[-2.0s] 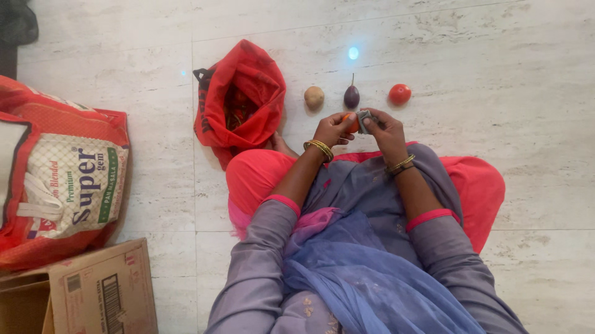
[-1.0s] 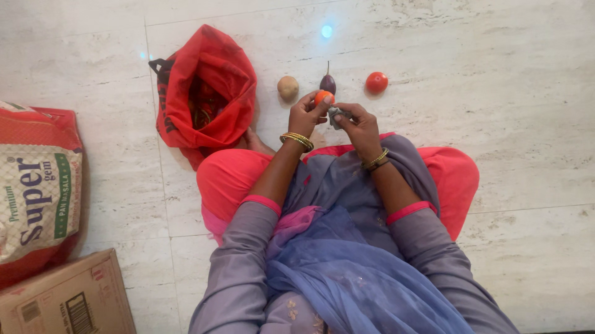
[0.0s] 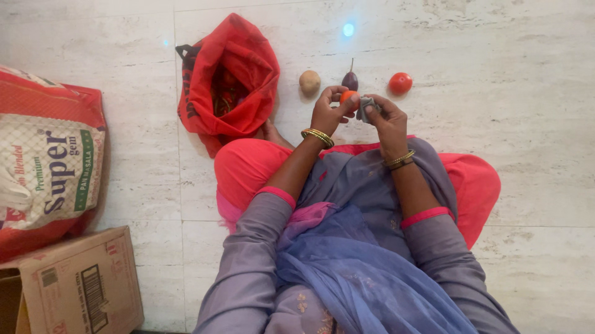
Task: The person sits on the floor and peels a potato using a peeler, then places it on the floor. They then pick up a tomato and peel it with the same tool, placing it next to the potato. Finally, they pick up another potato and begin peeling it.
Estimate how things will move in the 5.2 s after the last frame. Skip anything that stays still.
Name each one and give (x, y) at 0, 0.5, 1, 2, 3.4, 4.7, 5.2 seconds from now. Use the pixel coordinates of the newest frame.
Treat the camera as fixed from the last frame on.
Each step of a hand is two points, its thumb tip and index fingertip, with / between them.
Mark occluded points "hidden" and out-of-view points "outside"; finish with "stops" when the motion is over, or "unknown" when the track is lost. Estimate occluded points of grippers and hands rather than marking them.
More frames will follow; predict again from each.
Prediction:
orange-red tomato: (349, 98) (362, 110) (346, 98) (351, 102) (345, 97) (354, 110) (345, 101)
small grey cloth: (366, 109) (378, 102) (360, 111) (365, 105) (360, 111) (372, 107) (363, 110)
left hand: (354, 96)/(346, 90) (364, 109)/(361, 99) (352, 98)/(345, 90) (357, 105)/(350, 91) (347, 95)/(345, 85) (363, 108)/(358, 102) (353, 96)/(352, 88)
right hand: (367, 108)/(366, 96) (378, 101)/(380, 91) (360, 110)/(360, 101) (368, 105)/(367, 95) (362, 112)/(362, 100) (373, 106)/(373, 96) (365, 110)/(365, 100)

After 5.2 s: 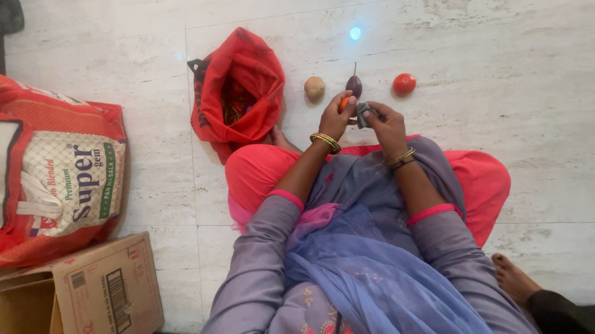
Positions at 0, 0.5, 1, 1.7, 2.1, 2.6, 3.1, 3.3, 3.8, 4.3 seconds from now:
orange-red tomato: (346, 105) (353, 112) (357, 107) (362, 113) (346, 103) (352, 103) (363, 110) (352, 101) (360, 108) (351, 101)
small grey cloth: (363, 113) (368, 110) (372, 108) (375, 105) (362, 114) (366, 108) (374, 104) (368, 106) (373, 102) (367, 106)
left hand: (354, 100)/(353, 92) (354, 102)/(354, 101) (359, 108)/(358, 97) (366, 115)/(362, 102) (354, 102)/(348, 95) (356, 106)/(353, 91) (365, 114)/(363, 100) (359, 103)/(354, 92) (364, 102)/(361, 101) (359, 90)/(356, 95)
right hand: (366, 112)/(365, 104) (369, 109)/(369, 101) (375, 106)/(374, 97) (377, 104)/(376, 95) (364, 111)/(364, 102) (368, 106)/(368, 96) (376, 102)/(375, 93) stops

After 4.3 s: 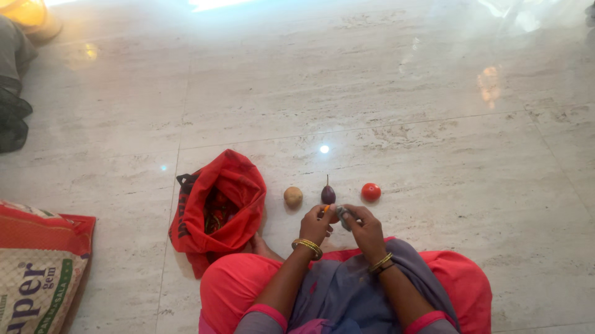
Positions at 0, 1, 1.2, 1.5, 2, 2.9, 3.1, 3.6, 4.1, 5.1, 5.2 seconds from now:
orange-red tomato: (329, 212) (308, 196) (253, 177) outside (278, 199) (323, 222) (321, 222) (319, 214) (327, 218) (319, 218) (319, 217)
small grey cloth: (343, 216) (343, 216) (344, 214) (345, 214) (340, 212) (328, 212) (327, 216) (332, 215) (335, 211) (330, 216) (330, 215)
left hand: (335, 203)/(333, 207) (311, 193)/(306, 192) (251, 174)/(248, 174) outside (280, 198)/(278, 193) (334, 226)/(323, 211) (333, 226)/(321, 212) (318, 212)/(313, 208) (332, 219)/(326, 210) (312, 209)/(318, 210) (319, 211)/(320, 208)
right hand: (346, 213)/(344, 205) (346, 213)/(345, 205) (346, 211)/(345, 204) (346, 210)/(346, 202) (341, 209)/(340, 201) (332, 212)/(329, 205) (331, 214)/(328, 207) (334, 210)/(330, 204) (338, 207)/(333, 203) (334, 212)/(329, 206) (333, 211)/(330, 206)

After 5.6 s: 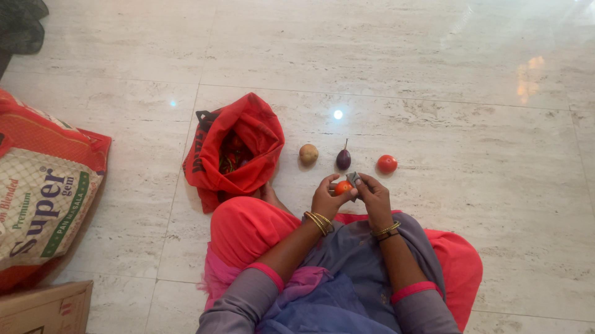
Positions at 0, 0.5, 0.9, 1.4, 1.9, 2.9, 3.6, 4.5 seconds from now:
left hand: (354, 190)/(339, 176) (355, 193)/(346, 184) (344, 180)/(338, 178) (347, 184)/(342, 177) (344, 182)/(342, 177) (353, 191)/(347, 185) stops

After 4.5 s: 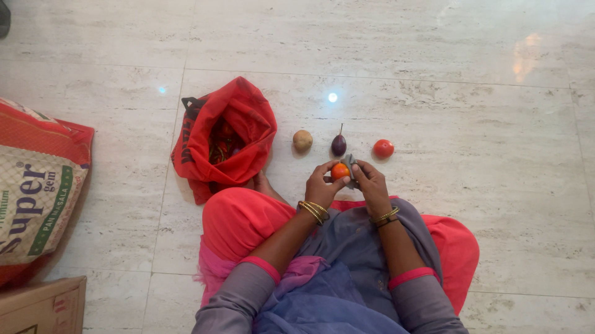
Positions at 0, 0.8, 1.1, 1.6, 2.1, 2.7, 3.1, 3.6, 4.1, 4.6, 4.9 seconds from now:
orange-red tomato: (339, 172) (330, 170) (341, 178) (333, 166) (223, 140) (205, 144) (319, 165) (337, 175) (333, 172) (330, 170) (327, 166)
small grey cloth: (351, 169) (345, 175) (350, 172) (350, 172) (357, 175) (361, 173) (340, 175) (351, 177) (346, 175) (345, 177) (342, 179)
left hand: (348, 179)/(337, 162) (341, 179)/(329, 160) (351, 186)/(340, 167) (344, 170)/(329, 159) (222, 137)/(224, 135) (199, 141)/(200, 140) (321, 159)/(319, 158) (343, 166)/(339, 168) (337, 165)/(335, 162) (339, 167)/(334, 162) (335, 165)/(329, 158)
right hand: (355, 167)/(348, 163) (346, 175)/(346, 165) (352, 172)/(350, 164) (353, 171)/(352, 162) (360, 172)/(358, 163) (363, 171)/(362, 162) (345, 173)/(344, 165) (353, 174)/(352, 166) (347, 174)/(347, 164) (348, 176)/(348, 167) (345, 177)/(345, 168)

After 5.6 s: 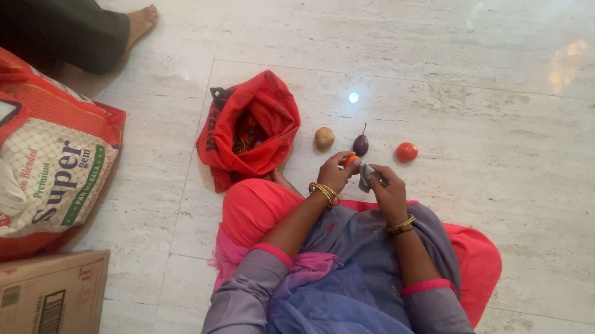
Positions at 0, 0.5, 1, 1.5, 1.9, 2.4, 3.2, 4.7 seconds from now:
orange-red tomato: (351, 162) (357, 165) (359, 167) (360, 173) (353, 161) (358, 172) (354, 165) (354, 167)
left hand: (360, 160)/(356, 155) (365, 161)/(356, 157) (367, 164)/(358, 158) (370, 175)/(356, 168) (361, 164)/(355, 149) (368, 182)/(361, 162) (365, 175)/(353, 158) (360, 177)/(353, 156)

